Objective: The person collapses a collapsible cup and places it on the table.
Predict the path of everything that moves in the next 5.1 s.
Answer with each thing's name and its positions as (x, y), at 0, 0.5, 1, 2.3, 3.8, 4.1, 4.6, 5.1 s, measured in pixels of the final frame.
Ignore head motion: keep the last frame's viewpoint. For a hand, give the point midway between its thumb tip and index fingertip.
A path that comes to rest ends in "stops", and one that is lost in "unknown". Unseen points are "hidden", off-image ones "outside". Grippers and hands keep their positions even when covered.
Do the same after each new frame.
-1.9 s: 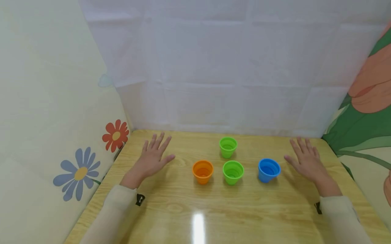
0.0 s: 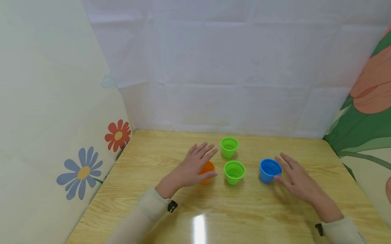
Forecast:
blue collapsible cup: (269, 171) (269, 171) (269, 171) (266, 179) (239, 193) (233, 191) (232, 189) (227, 183)
left hand: (204, 160) (217, 164) (232, 170) (248, 172) (223, 181) (216, 181) (214, 180) (210, 176)
right hand: (261, 166) (259, 169) (258, 171) (257, 174) (230, 183) (224, 183) (223, 181) (220, 177)

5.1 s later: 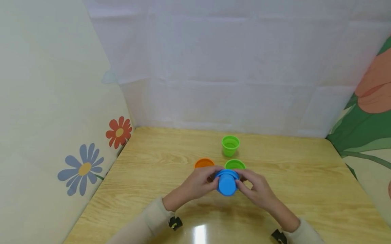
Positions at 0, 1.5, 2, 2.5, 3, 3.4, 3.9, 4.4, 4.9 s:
blue collapsible cup: (227, 182) (229, 191) (230, 191) (229, 187) (227, 183) (230, 183) (230, 186) (230, 183) (229, 180)

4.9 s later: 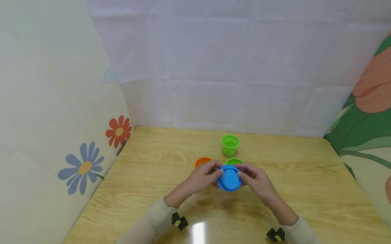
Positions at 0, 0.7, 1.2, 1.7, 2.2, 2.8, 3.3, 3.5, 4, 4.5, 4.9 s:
blue collapsible cup: (230, 178) (229, 181) (230, 182) (231, 186) (231, 187) (230, 187) (230, 185) (231, 184) (230, 180) stops
left hand: (212, 170) (212, 173) (213, 175) (214, 179) (214, 180) (214, 180) (214, 178) (216, 176) (216, 174) (216, 173) (215, 170)
right hand: (223, 168) (222, 171) (221, 173) (220, 179) (219, 180) (219, 180) (220, 178) (220, 176) (221, 171) stops

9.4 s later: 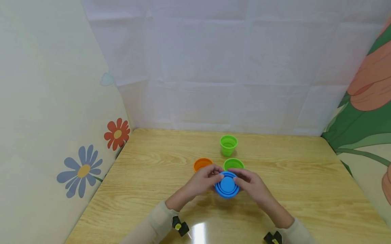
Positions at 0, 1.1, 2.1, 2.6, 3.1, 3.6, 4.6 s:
blue collapsible cup: (227, 184) (231, 186) (240, 183) (243, 186) (247, 187) (251, 185) (263, 175)
left hand: (211, 173) (214, 177) (220, 185) (227, 192) (228, 191) (226, 187) (222, 175)
right hand: (217, 173) (222, 174) (231, 175) (232, 175) (234, 178) (238, 176) (252, 167)

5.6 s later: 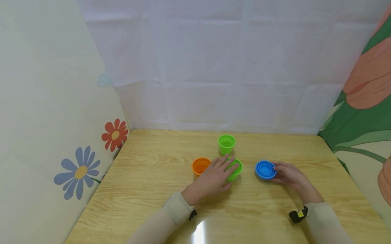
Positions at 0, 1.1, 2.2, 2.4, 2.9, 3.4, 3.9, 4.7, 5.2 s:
green collapsible cup: (233, 169) (233, 169) (233, 169) (233, 169) (233, 170) (233, 178) (233, 188) (230, 194) (231, 189)
left hand: (222, 173) (218, 175) (216, 173) (216, 173) (215, 170) (216, 171) (216, 178) (210, 186) (213, 182)
right hand: (258, 165) (264, 161) (229, 165) (225, 169) (226, 171) (226, 169) (224, 180) (221, 186) (222, 181)

